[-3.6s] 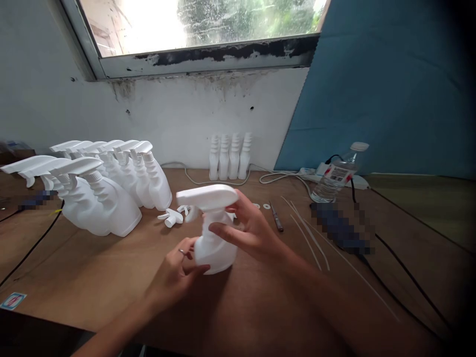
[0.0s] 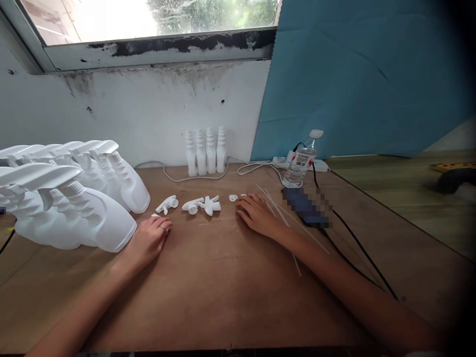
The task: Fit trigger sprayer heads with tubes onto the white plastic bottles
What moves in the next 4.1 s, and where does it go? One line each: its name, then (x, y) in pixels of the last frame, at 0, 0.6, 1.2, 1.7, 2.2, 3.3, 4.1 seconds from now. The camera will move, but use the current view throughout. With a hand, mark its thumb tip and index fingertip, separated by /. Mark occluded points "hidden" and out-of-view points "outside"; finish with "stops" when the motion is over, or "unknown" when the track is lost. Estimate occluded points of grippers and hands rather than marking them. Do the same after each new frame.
white trigger sprayer head: (156, 217) (225, 238) (213, 234) (210, 234) (212, 234) stops
thin translucent dip tube: (293, 254) (293, 254) (293, 254) (293, 254) (293, 254) (286, 239) (249, 199)
small white washer: hidden (233, 211) (225, 218) (212, 229) hidden hidden hidden
left hand: (166, 231)/(172, 226) (222, 249)/(236, 231) (207, 223)/(213, 224) (209, 228)/(212, 223) (215, 240)/(220, 235) (218, 242)/(218, 228) (218, 242)/(219, 227)
right hand: (239, 211)/(235, 209) (233, 212)/(228, 208) (229, 217)/(224, 219) (220, 239)/(212, 238) (221, 236)/(212, 234) (273, 222)/(280, 227) (239, 221)/(241, 225)

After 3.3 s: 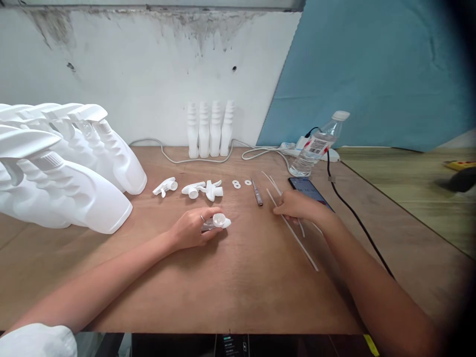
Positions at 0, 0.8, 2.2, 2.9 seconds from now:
white trigger sprayer head: (218, 222) (217, 221) (216, 223) (228, 223)
thin translucent dip tube: (292, 229) (258, 185) (234, 172) (245, 157)
left hand: (220, 229)/(221, 214) (220, 229)/(223, 214) (220, 229)/(225, 217) (225, 213)/(222, 198)
right hand: (279, 210)/(287, 217) (245, 208)/(245, 212) (218, 213)/(222, 221) (240, 218)/(223, 211)

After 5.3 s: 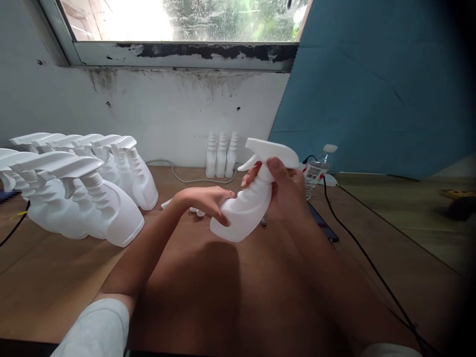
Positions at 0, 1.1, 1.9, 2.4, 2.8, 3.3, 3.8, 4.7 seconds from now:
white trigger sprayer head: (269, 155) (240, 180) (240, 182) (240, 181) (239, 183) (190, 175) (170, 147) (190, 157)
white plastic bottle: (242, 211) (230, 227) (230, 228) (234, 227) (232, 230) (171, 193) (171, 181) (182, 187)
right hand: (272, 155)/(257, 170) (231, 193)/(226, 196) (231, 196)/(228, 198) (229, 209)/(218, 200) (224, 207)/(220, 204) (264, 172)/(261, 135) (279, 174)/(274, 146) (244, 210)/(240, 202)

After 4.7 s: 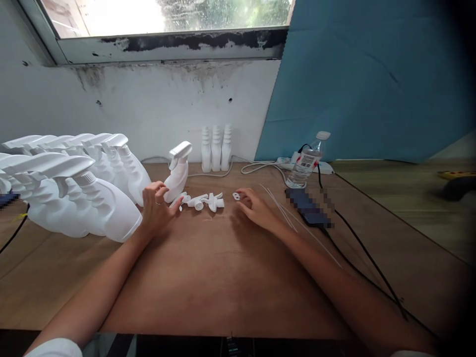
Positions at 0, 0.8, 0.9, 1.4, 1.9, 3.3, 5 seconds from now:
white trigger sprayer head: (180, 152) (141, 142) stops
white trigger sprayer head: (184, 200) (184, 200) (184, 200) (184, 200) (182, 206) (203, 229) (206, 230)
white plastic bottle: (175, 181) (158, 179) stops
thin translucent dip tube: (316, 239) (316, 239) (316, 239) (316, 239) (316, 239) (316, 239) (300, 224)
small white washer: (237, 197) (237, 197) (237, 197) (237, 197) (237, 208) hidden hidden
small white washer: (236, 194) (236, 194) (236, 194) (236, 194) (236, 204) hidden (235, 208)
left hand: (180, 198)/(169, 190) (162, 187)/(148, 184) (161, 187)/(149, 185) (172, 196)/(164, 204) (182, 212)/(186, 201) (211, 236)/(214, 227) (210, 238)/(214, 228)
right hand: (238, 201)/(234, 193) (234, 211)/(226, 203) (234, 212)/(226, 204) (241, 206)/(236, 205) (239, 208)/(238, 210) (215, 230)/(209, 226) (287, 204)/(292, 207)

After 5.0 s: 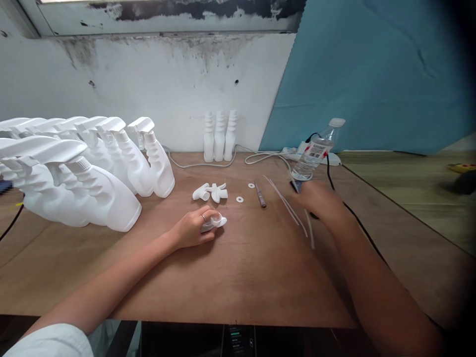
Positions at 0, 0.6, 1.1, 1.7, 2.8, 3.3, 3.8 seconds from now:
white trigger sprayer head: (215, 222) (215, 221) (216, 221) (218, 225) (234, 212) (282, 196) (305, 198)
white plastic bottle: (208, 138) (208, 138) (208, 138) (208, 138) (211, 136) (209, 148) (208, 155)
thin translucent dip tube: (307, 216) (225, 191) (271, 191) (229, 198) (233, 158) (261, 156) (261, 169)
left hand: (214, 229)/(219, 219) (214, 230)/(219, 211) (215, 231)/(223, 213) (220, 233)/(227, 219) (215, 150)/(201, 138) (203, 163)/(200, 147) (197, 168)/(200, 153)
right hand: (295, 195)/(300, 199) (235, 213)/(233, 215) (237, 207)/(231, 208) (222, 216)/(229, 224) (233, 210)/(236, 204) (279, 187)/(281, 185) (300, 190)/(297, 188)

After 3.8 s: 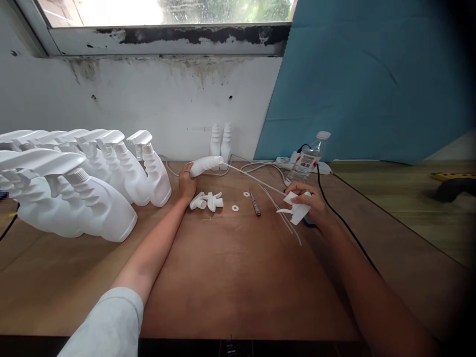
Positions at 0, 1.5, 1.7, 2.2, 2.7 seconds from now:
white trigger sprayer head: (297, 207) (268, 154) (267, 157) (236, 160) (239, 169)
white plastic bottle: (204, 166) (232, 202) (237, 205) (239, 213) (231, 217)
left hand: (194, 178)/(196, 163) (228, 219)/(221, 207) (231, 227)/(225, 212) (245, 202)/(225, 161) (239, 171)/(241, 160)
right hand: (291, 200)/(288, 197) (273, 153)/(260, 158) (264, 170)/(259, 164) (244, 172)/(244, 163) (237, 186)/(233, 175)

